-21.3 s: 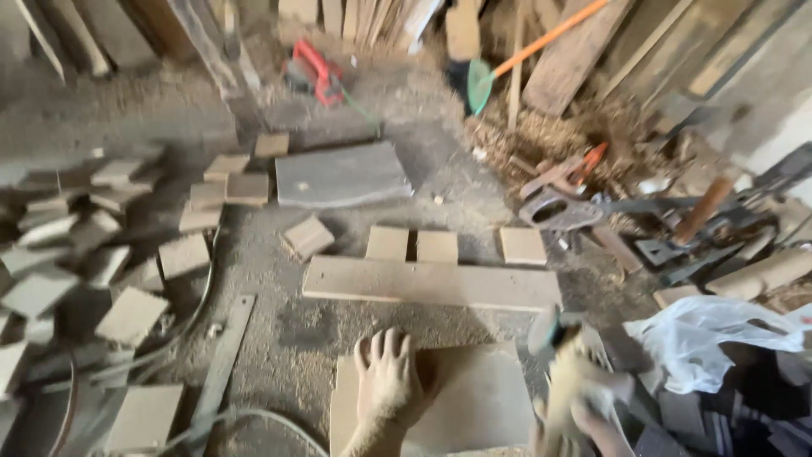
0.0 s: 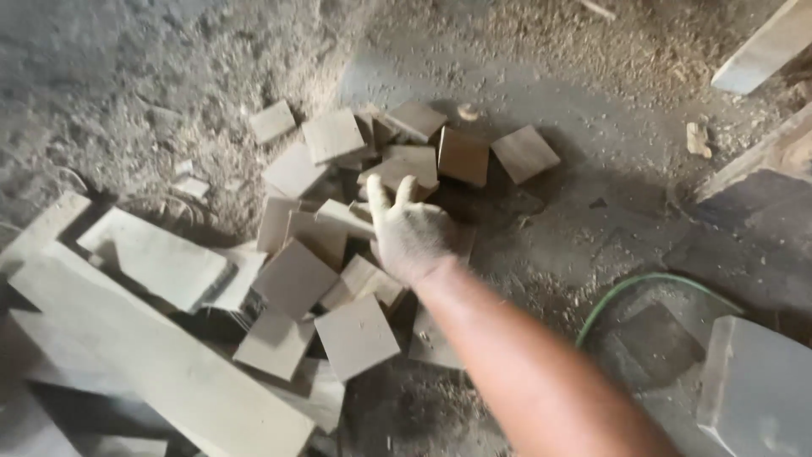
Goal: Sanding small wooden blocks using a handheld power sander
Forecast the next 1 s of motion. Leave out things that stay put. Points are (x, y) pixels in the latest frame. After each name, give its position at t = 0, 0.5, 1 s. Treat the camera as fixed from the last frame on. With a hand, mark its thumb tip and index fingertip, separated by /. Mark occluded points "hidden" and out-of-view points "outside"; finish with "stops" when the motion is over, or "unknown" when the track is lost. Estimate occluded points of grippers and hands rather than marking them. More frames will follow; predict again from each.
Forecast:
stack of small wooden blocks: (374, 209) (510, 341) outside
right hand: (375, 209)/(373, 171) (515, 345)/(510, 317) outside

